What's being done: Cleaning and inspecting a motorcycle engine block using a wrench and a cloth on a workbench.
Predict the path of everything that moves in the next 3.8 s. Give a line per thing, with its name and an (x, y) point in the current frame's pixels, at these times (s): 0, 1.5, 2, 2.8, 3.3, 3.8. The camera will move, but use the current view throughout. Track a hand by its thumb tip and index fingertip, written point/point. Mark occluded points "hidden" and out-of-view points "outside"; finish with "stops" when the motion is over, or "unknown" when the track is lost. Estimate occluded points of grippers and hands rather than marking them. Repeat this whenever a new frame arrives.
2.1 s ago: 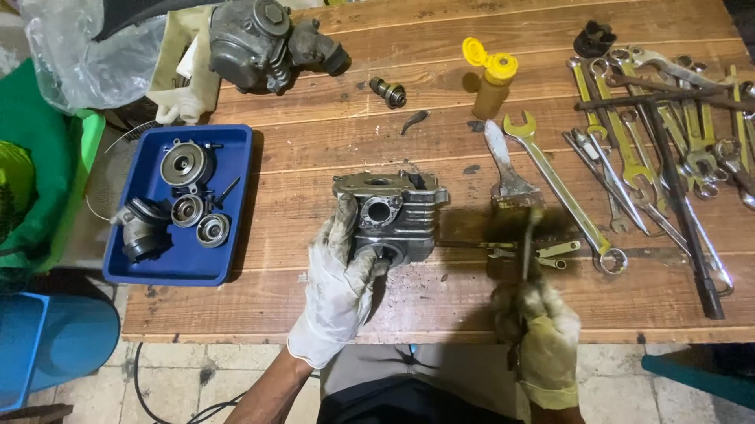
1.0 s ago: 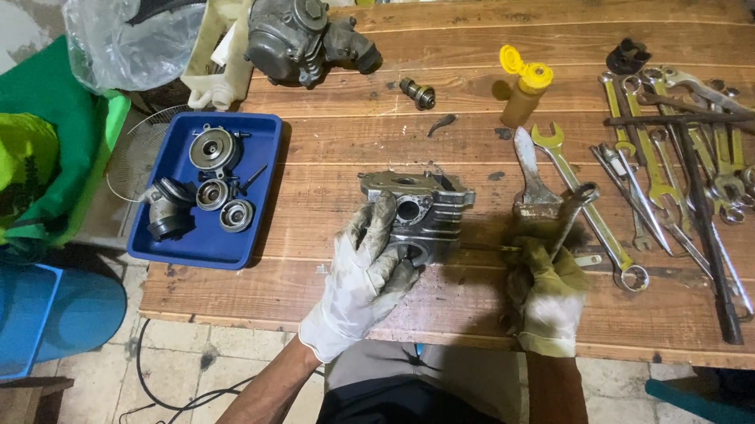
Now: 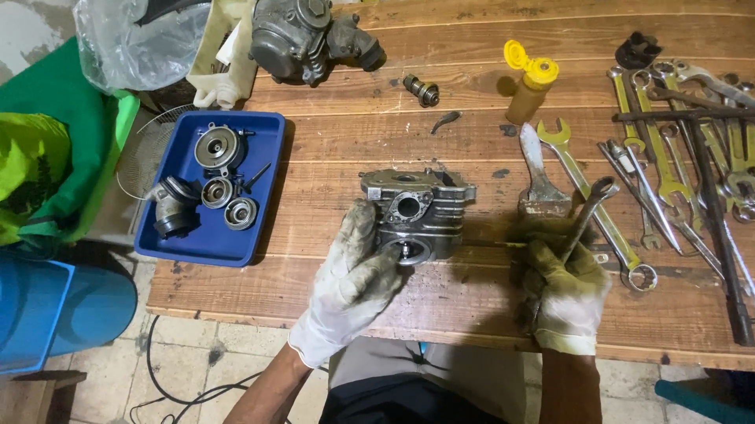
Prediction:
silver combination wrench: (569, 245) (573, 244) (577, 274) (567, 276) (546, 288) (541, 282)
left hand: (402, 272)/(402, 254) (415, 253)/(412, 244) (422, 247)/(407, 238) (407, 248)/(404, 237) (405, 250)/(403, 243) (413, 255)/(398, 249)
right hand: (530, 230)/(549, 227) (542, 241)/(550, 244) (564, 288)/(557, 303) (550, 281)/(543, 288) (543, 290)/(548, 280) (548, 287)/(530, 283)

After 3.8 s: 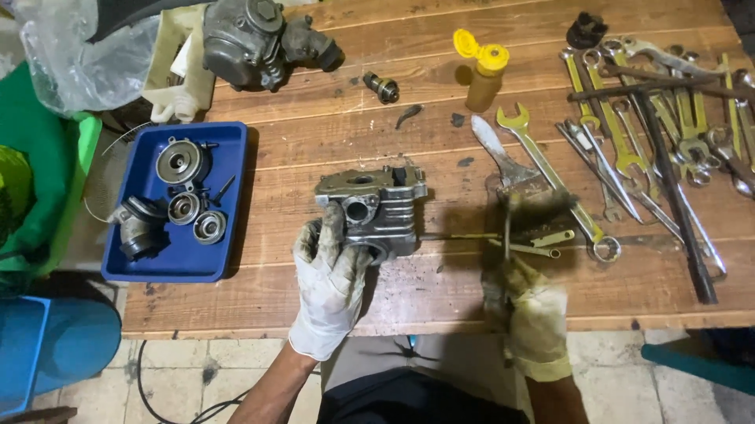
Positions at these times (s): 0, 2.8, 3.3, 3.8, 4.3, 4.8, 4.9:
grey finned engine cylinder head: (372, 213) (364, 219) (367, 220) (363, 220) (362, 223) stops
silver combination wrench: (507, 264) (514, 270) (505, 275) (502, 271) (510, 277) (484, 277) (500, 276)
left hand: (378, 252)/(360, 247) (347, 249)/(336, 242) (350, 248)/(341, 239) (346, 251)/(339, 237) (344, 253)/(338, 245) (343, 253)/(334, 242) (341, 251)/(329, 242)
right hand: (514, 268)/(497, 266) (512, 269)/(510, 250) (516, 272)/(515, 250) (509, 277)/(506, 250) (512, 311)/(508, 265) (502, 308)/(505, 267) (508, 290)/(494, 260)

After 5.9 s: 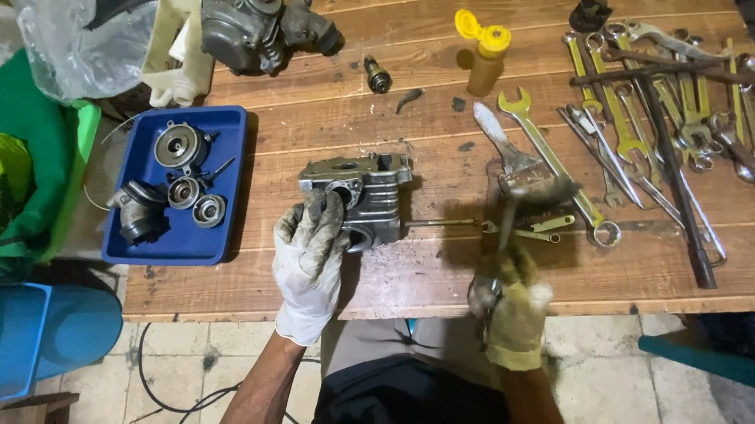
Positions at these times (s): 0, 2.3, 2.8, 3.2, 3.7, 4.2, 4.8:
grey finned engine cylinder head: (356, 200) (345, 200) (345, 199) (346, 197) (345, 196) (340, 199) (346, 200)
silver combination wrench: (501, 257) hidden hidden hidden (435, 226) stops
long steel bolt: (441, 223) (405, 242) (403, 243) (401, 239) (412, 237) (431, 257) (439, 253)
left hand: (340, 231)/(331, 220) (310, 212)/(278, 158) (319, 219)/(284, 168) (320, 219)/(285, 168) (325, 221)/(289, 166) (319, 226)/(305, 174) (320, 235)/(310, 182)

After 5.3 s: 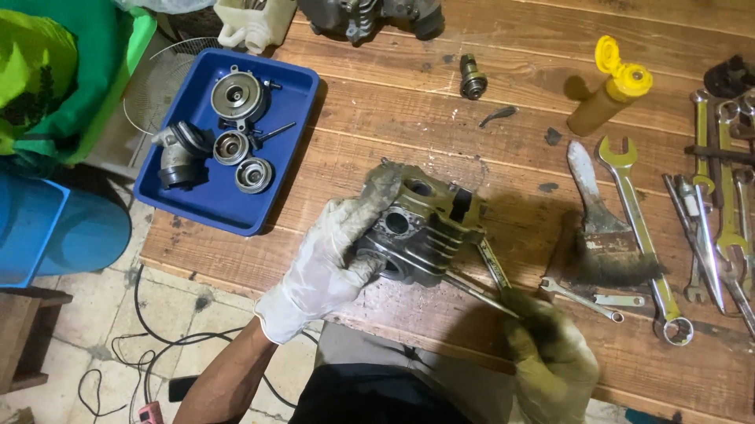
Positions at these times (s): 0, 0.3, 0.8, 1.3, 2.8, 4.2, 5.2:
grey finned engine cylinder head: (418, 224) (418, 227) (420, 227) (420, 227) (424, 225) (418, 224) (400, 212)
long steel bolt: (479, 294) (471, 295) (471, 296) (470, 296) (466, 301) (463, 300) (511, 247)
left hand: (381, 251)/(382, 192) (383, 253)/(382, 194) (386, 249)/(387, 194) (384, 250)/(387, 195) (385, 252)/(385, 194) (388, 254)/(380, 192) (362, 229)/(345, 146)
right hand: (508, 323)/(521, 301) (509, 317)/(509, 314) (515, 318)/(506, 316) (507, 332)/(529, 305) (504, 334)/(516, 318) (513, 331)/(513, 319) (513, 303)/(530, 277)

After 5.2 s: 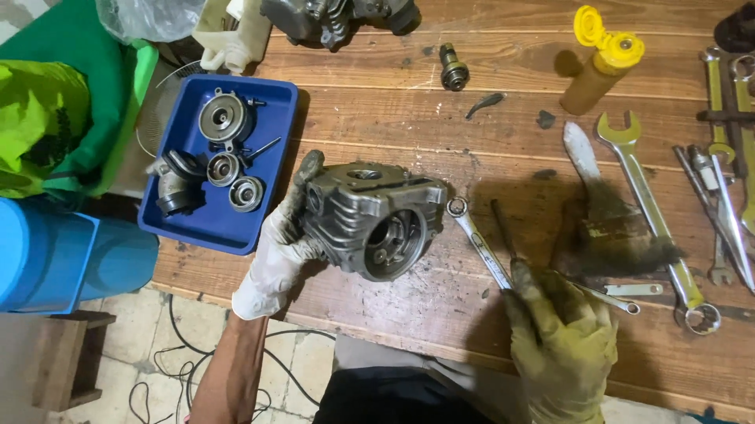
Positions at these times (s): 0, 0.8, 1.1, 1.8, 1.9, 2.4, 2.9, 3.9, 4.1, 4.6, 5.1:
grey finned engine cylinder head: (373, 219) (352, 203) (351, 204) (351, 208) (351, 209) (383, 237) (385, 255) (388, 260) (389, 259) (391, 259) (392, 249)
left hand: (330, 243)/(315, 158) (305, 221)/(303, 145) (304, 220)/(303, 146) (308, 224)/(303, 147) (300, 227)/(303, 146) (331, 269)/(346, 204) (345, 307)/(328, 275) (345, 321)/(333, 303) (346, 313)/(315, 274) (363, 299)/(329, 257) (368, 281)/(330, 248)
right hand: (510, 299)/(522, 272) (345, 292)/(349, 244) (342, 287)/(342, 241) (392, 299)/(399, 254) (392, 301)/(399, 257) (392, 310)/(408, 273) (408, 313)/(414, 277) (426, 292)/(429, 285) (427, 292)/(427, 291) (418, 299)/(421, 290) (407, 297)/(415, 281)

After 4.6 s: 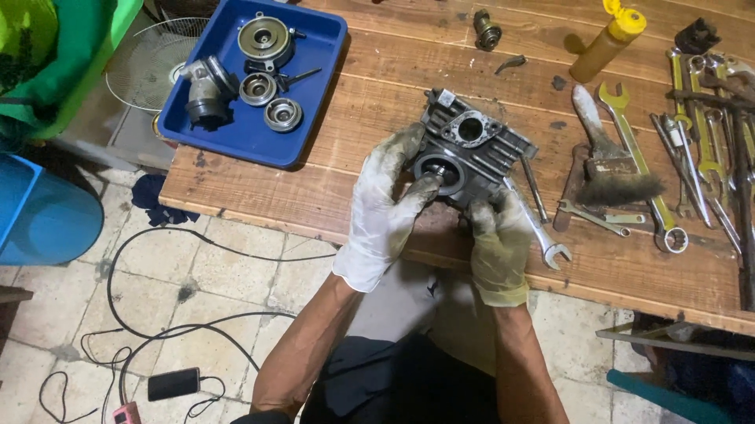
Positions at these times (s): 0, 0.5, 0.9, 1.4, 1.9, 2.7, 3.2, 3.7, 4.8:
left hand: (443, 179)/(421, 135) (447, 167)/(419, 129) (453, 162)/(423, 127) (446, 155)/(423, 125) (443, 164)/(420, 117) (447, 160)/(422, 122) (449, 160)/(420, 125) (445, 164)/(415, 124) (442, 165)/(421, 117)
right hand: (477, 198)/(478, 191) (468, 196)/(475, 182) (468, 190)/(479, 172) (479, 201)/(479, 181) (480, 202)/(482, 173) (479, 206)/(485, 176) (476, 209)/(480, 185) stops

